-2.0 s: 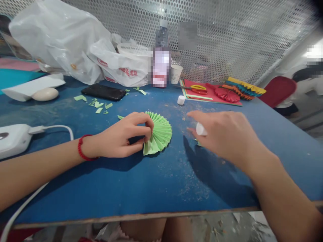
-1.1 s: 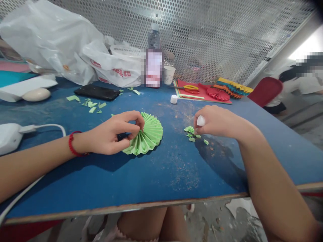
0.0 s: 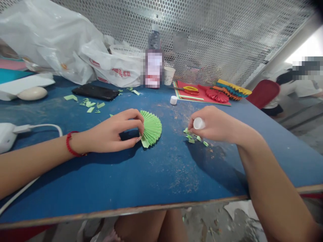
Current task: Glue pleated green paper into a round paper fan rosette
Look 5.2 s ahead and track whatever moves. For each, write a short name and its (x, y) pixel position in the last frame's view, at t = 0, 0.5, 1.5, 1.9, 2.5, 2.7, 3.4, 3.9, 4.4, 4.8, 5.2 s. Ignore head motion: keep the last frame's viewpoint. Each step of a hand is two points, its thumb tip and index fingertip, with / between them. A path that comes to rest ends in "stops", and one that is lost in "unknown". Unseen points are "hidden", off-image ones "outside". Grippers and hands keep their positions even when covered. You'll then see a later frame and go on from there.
green pleated paper fan: (150, 129) (148, 125) (144, 121) (146, 122) (146, 122) (145, 121) (145, 123) (144, 122) stops
green and white glue stick: (199, 124) (174, 152) (178, 154) (177, 147) (165, 134) (162, 136) (167, 132) (164, 133) (161, 134) (160, 135) (163, 134)
left hand: (138, 137)/(142, 137) (139, 135)/(142, 133) (143, 151)/(156, 150) (144, 151)/(156, 151) (141, 149)/(156, 151) (141, 149)/(154, 151) (141, 150)/(156, 151) (142, 151)/(155, 153) (142, 156)/(151, 155) stops
right hand: (194, 130)/(190, 133) (164, 148)/(169, 151) (173, 154)/(176, 157) (165, 144)/(166, 146) (154, 127)/(164, 123) (143, 135)/(158, 127) (152, 124)/(165, 123) (150, 125)/(162, 125) (147, 127)/(159, 126) (144, 132)/(157, 128) (146, 130)/(160, 128)

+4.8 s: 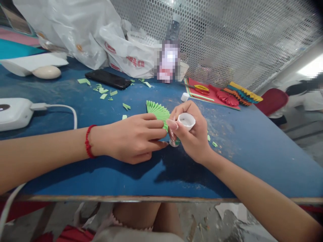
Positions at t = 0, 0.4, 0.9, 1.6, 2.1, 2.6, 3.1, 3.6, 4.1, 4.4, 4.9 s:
green and white glue stick: (182, 128) (184, 128) (183, 127) (189, 132) (188, 130) (189, 131) (190, 134) (188, 134) (166, 126) (163, 128) (158, 126)
small green paper piece: hidden hidden hidden (171, 147) (170, 148) (166, 152) (164, 145) (156, 145) (154, 144) hidden hidden
left hand: (154, 148)/(164, 149) (154, 148)/(162, 148) (156, 149)/(162, 149) (165, 145)/(171, 141) (165, 145)/(166, 145) (164, 155)/(160, 153) (164, 147)/(158, 143) (155, 141)/(145, 142) (147, 136)/(141, 137) (144, 140)/(137, 139) (142, 140)/(142, 138)
right hand: (169, 123)/(177, 122) (169, 122)/(179, 121) (168, 120)/(179, 121) (204, 96)/(199, 113) (197, 95)/(195, 113) (196, 95)/(193, 112) (194, 105)/(197, 118) (192, 108)/(195, 119) (139, 113)/(165, 125) (139, 118)/(159, 128) (125, 123)/(150, 126)

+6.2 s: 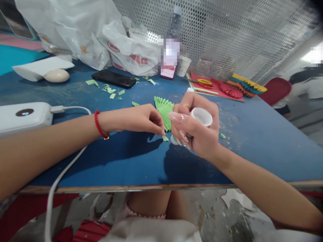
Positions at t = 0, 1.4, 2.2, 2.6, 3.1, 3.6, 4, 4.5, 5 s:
green pleated paper fan: (164, 110) (164, 110) (164, 110) (164, 110) (172, 115) (178, 112) (186, 109) (185, 110) (184, 112)
green and white glue stick: (197, 120) (192, 107) (191, 108) (190, 109) (187, 109) (199, 107) (206, 125) (196, 131) (194, 132)
small green paper piece: (165, 138) (168, 119) (169, 122) (170, 124) (174, 121) (183, 116) (186, 124) (180, 133) (178, 133)
left hand: (165, 134)/(160, 136) (168, 119)/(165, 120) (169, 123)/(165, 122) (169, 124)/(165, 123) (162, 122)/(161, 117) (169, 124)/(167, 123) (171, 123)/(174, 121) (170, 127)/(173, 128) (174, 127)/(175, 130)
right hand: (170, 112)/(190, 122) (169, 121)/(180, 116) (170, 124)/(183, 113) (174, 123)/(182, 112) (181, 117)/(182, 111) (190, 113)/(192, 108) (195, 123)/(197, 123) (192, 131)/(190, 129) (191, 130)/(189, 130)

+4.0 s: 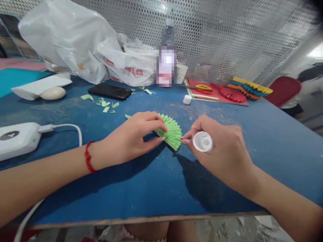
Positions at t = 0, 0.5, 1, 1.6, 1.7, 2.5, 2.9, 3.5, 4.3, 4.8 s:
green and white glue stick: (202, 142) (193, 147) (191, 149) (191, 149) (191, 149) (192, 149) (191, 147) (190, 143) stops
small green paper piece: (180, 140) (174, 149) stops
left hand: (164, 139)/(168, 136) (163, 143)/(168, 144) (168, 144)/(169, 146) (171, 143)/(169, 147) (171, 142)/(169, 147) (165, 144)/(169, 144) (167, 139)/(169, 142) (169, 147)/(172, 147) (169, 146)/(172, 148) (167, 143)/(167, 144)
right hand: (190, 139)/(192, 139) (188, 147)/(185, 146) (188, 146)/(184, 147) (191, 146)/(186, 146) (193, 147)/(187, 146) (190, 148)/(184, 145) (191, 147)/(185, 144) (189, 143)/(184, 142) (189, 143)/(184, 141) (186, 142)/(185, 140)

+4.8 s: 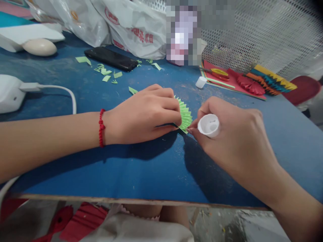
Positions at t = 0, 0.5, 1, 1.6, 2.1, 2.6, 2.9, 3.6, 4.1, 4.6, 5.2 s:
green pleated paper fan: (185, 114) (185, 115) (185, 114) (184, 114) (185, 114) (184, 113) (184, 113) (185, 113) (185, 114) (184, 114) (177, 110)
left hand: (177, 124)/(175, 126) (179, 122)/(174, 125) (176, 118)/(174, 124) (177, 119)/(175, 125) (176, 119)/(175, 124) (179, 120)/(176, 125) (179, 120)/(176, 125) (179, 120)/(176, 126) (179, 120)/(176, 126) (178, 121)/(177, 126) (162, 95)/(159, 84)
right hand: (200, 125)/(200, 123) (202, 127)/(200, 124) (205, 128)/(199, 124) (204, 128)/(199, 125) (206, 129)/(197, 124) (206, 128)/(199, 127) (205, 127)/(199, 125) (204, 127)/(199, 123) (206, 127)/(199, 125) (202, 126)/(195, 126) (178, 139)/(188, 114)

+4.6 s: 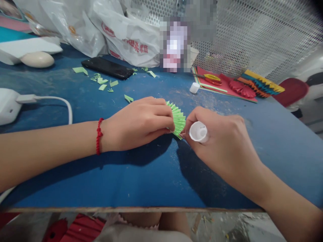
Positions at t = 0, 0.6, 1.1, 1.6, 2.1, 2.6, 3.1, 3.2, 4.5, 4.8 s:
green pleated paper fan: (178, 120) (170, 116) (170, 116) (171, 127) (164, 128) (171, 114) (156, 108) (165, 117) (168, 176) (180, 155)
green and white glue stick: (199, 132) (197, 135) (196, 134) (195, 128) (188, 142) (247, 131) (288, 84) (268, 81) (235, 91) (235, 91)
pile of green paper scraps: hidden hidden hidden hidden (235, 129) (235, 129) (235, 129) (235, 129) (222, 129) (213, 115)
left hand: (172, 127)/(171, 132) (156, 103)/(153, 93) (158, 108)/(155, 103) (176, 134)/(180, 116) (179, 138)/(184, 117) (179, 119)/(176, 94) (178, 96)/(146, 80) (180, 124)/(154, 94) (194, 201)/(205, 189) (187, 158)/(207, 166)
right hand: (195, 131)/(188, 131) (172, 145)/(182, 119) (185, 132)/(182, 127) (186, 127)/(184, 121) (188, 135)/(178, 133) (209, 114)/(216, 114) (240, 88)/(228, 82) (230, 90)/(219, 88) (215, 139)/(217, 102) (193, 118)/(184, 100)

